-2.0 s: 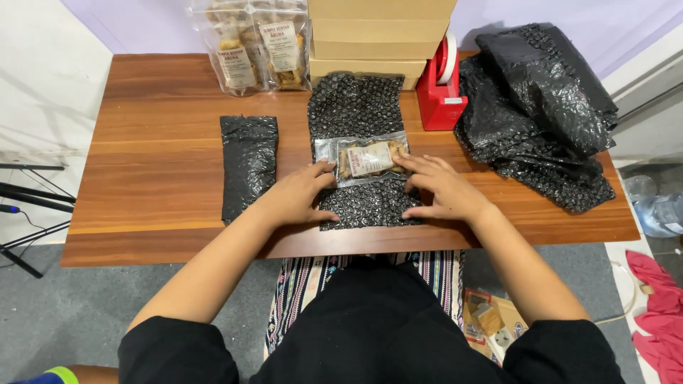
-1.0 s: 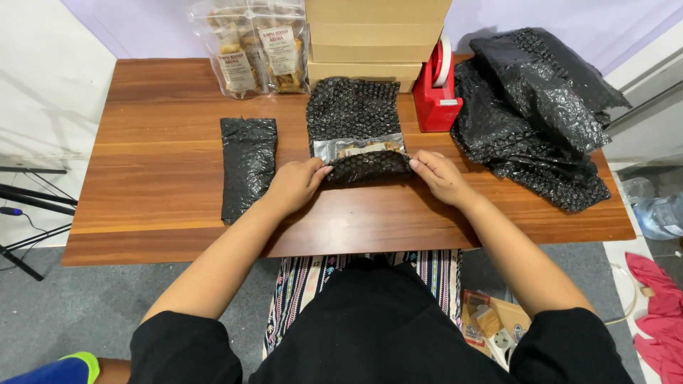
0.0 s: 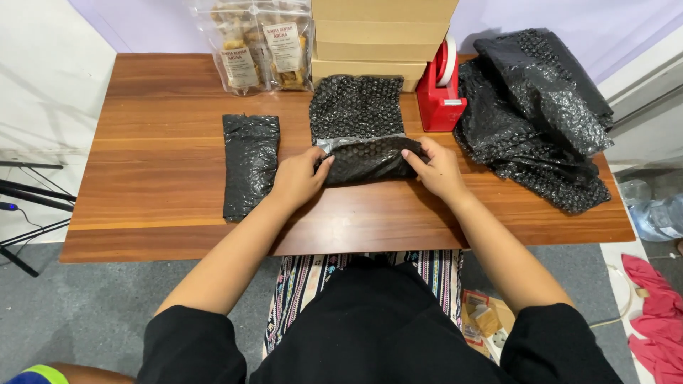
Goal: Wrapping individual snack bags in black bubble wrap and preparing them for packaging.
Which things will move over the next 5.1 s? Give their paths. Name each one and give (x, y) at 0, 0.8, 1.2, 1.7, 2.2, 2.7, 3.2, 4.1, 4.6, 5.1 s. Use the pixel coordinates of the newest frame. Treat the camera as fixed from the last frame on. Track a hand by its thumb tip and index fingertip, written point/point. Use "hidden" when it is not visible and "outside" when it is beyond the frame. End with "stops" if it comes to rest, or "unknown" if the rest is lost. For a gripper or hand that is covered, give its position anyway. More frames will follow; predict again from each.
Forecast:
left hand: (330, 161)/(324, 159) (327, 159)/(323, 152) (326, 161)/(327, 154) (322, 155)/(319, 150) (348, 163)/(353, 159) (376, 193)/(362, 155) (386, 194)/(376, 154) stops
right hand: (402, 154)/(407, 154) (403, 150)/(412, 147) (399, 154)/(416, 125) (394, 166)/(369, 155) (401, 163)/(368, 156) (399, 162)/(367, 156) (398, 154)/(382, 113) (397, 127)/(372, 100) (379, 105)/(376, 98) (367, 151)/(379, 150)

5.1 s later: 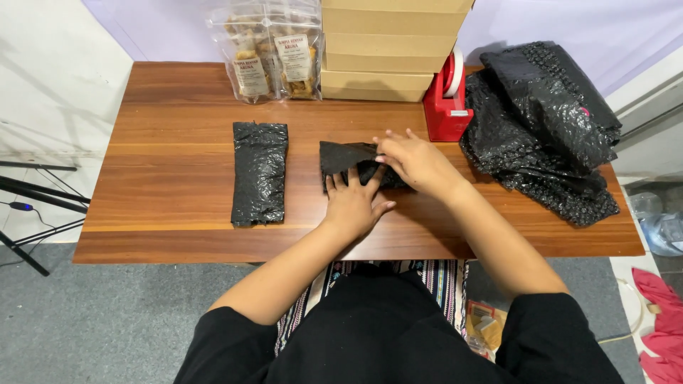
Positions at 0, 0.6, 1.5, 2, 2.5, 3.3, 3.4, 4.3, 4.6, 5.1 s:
black bubble wrap sheet: (363, 163) (367, 166) (373, 166) (374, 168) (371, 173) (372, 172) (375, 172) (373, 181) (375, 179) (379, 179)
left hand: (392, 203)/(382, 168) (393, 199)/(376, 183) (367, 196)/(352, 183) (325, 180)/(350, 142) (337, 192)/(345, 191) (336, 185)/(345, 184) (333, 177)/(346, 175) (331, 156)/(336, 156) (326, 159)/(341, 147) (386, 209)/(385, 158)
right hand: (375, 160)/(386, 160) (399, 182)/(392, 173) (403, 196)/(401, 184) (402, 199)/(402, 186) (402, 200)/(402, 184) (406, 195)/(404, 184) (411, 187)/(408, 177) (403, 160)/(399, 155) stops

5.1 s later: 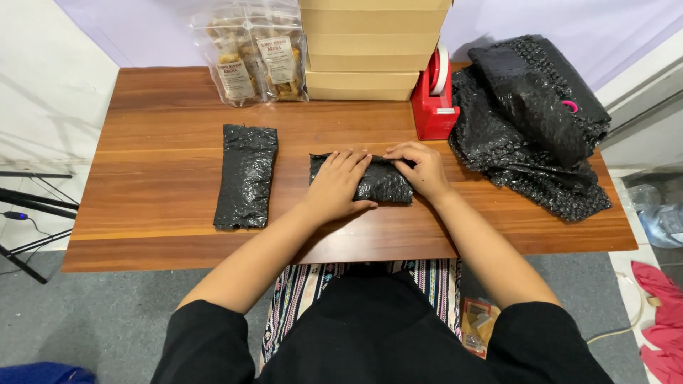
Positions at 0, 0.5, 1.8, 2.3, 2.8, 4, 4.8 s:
piece of clear tape: hidden hidden hidden hidden hidden (445, 117) (407, 136)
left hand: (373, 209)/(370, 157) (373, 206)/(368, 159) (379, 196)/(365, 158) stops
right hand: (391, 159)/(386, 157) (386, 207)/(385, 162) (457, 109)/(463, 101) (451, 102)/(453, 102) (447, 96)/(447, 98) (446, 117)/(448, 120) (419, 130)/(416, 128)

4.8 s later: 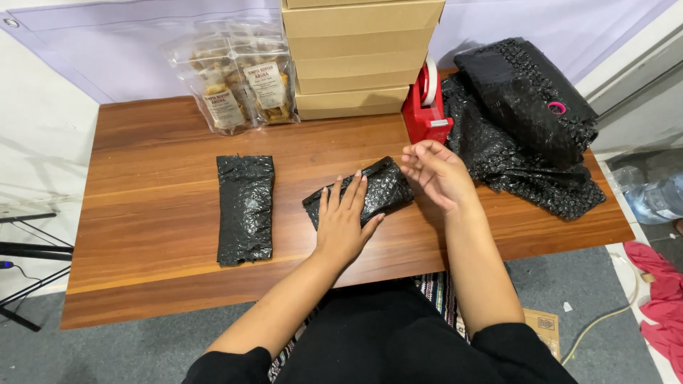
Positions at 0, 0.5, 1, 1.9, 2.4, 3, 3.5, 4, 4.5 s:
black bubble wrap sheet: (360, 193) (359, 194) (361, 196) (363, 196) (358, 185) (360, 179) stops
piece of clear tape: (408, 156) (404, 176) (408, 163) (404, 160) (433, 167) (513, 192) hidden hidden hidden
left hand: (383, 216)/(365, 178) (383, 216)/(365, 178) (384, 216)/(366, 179) (386, 218)/(366, 179) (381, 205)/(361, 169) (382, 199)/(363, 163) stops
right hand: (419, 149)/(416, 147) (405, 174)/(404, 148) (413, 158)/(408, 154) (412, 162)/(407, 155) (434, 156)/(425, 171) (509, 192)/(508, 207) (516, 247)/(526, 236) (515, 220)/(503, 232) (454, 145)/(450, 134)

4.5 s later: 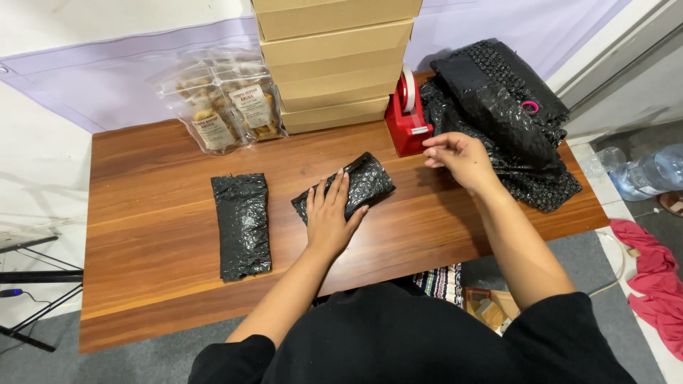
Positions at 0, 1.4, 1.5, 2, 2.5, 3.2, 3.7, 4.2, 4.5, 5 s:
piece of clear tape: hidden hidden hidden hidden hidden (425, 137) (417, 148) (382, 163) (364, 165) (360, 165)
right hand: (431, 152)/(427, 142) (430, 126)/(434, 121) (428, 119)/(431, 122) (420, 122)/(422, 125) (426, 123)/(426, 127) (425, 137)/(427, 140) (418, 147)/(417, 147) (382, 161)/(381, 160) (366, 167)/(367, 168) (362, 166)/(364, 169)

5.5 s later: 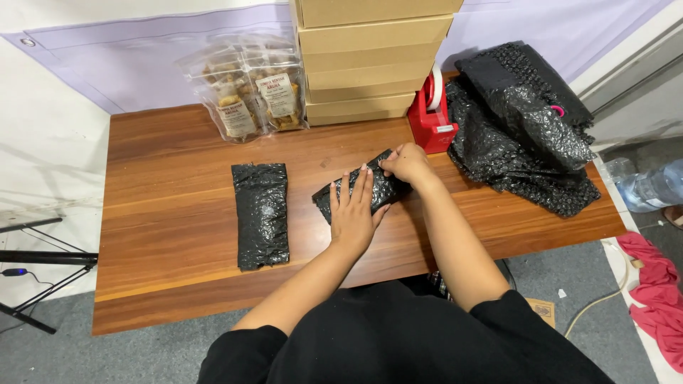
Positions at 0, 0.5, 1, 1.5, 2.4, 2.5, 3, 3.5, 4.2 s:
left hand: (389, 207)/(370, 171) (388, 206)/(369, 171) (388, 206)/(368, 172) (388, 207)/(369, 172) (389, 208)/(369, 172) (388, 209)/(370, 171) (376, 211)/(361, 179) (365, 206)/(356, 177) (349, 200)/(344, 196)
right hand: (383, 164)/(387, 168) (383, 165)/(388, 168) (384, 167)/(396, 160) (382, 168)/(393, 160) (402, 165)/(409, 151) (379, 179)/(381, 149) (382, 190)/(396, 149) (375, 226)/(361, 180) (387, 200)/(364, 180)

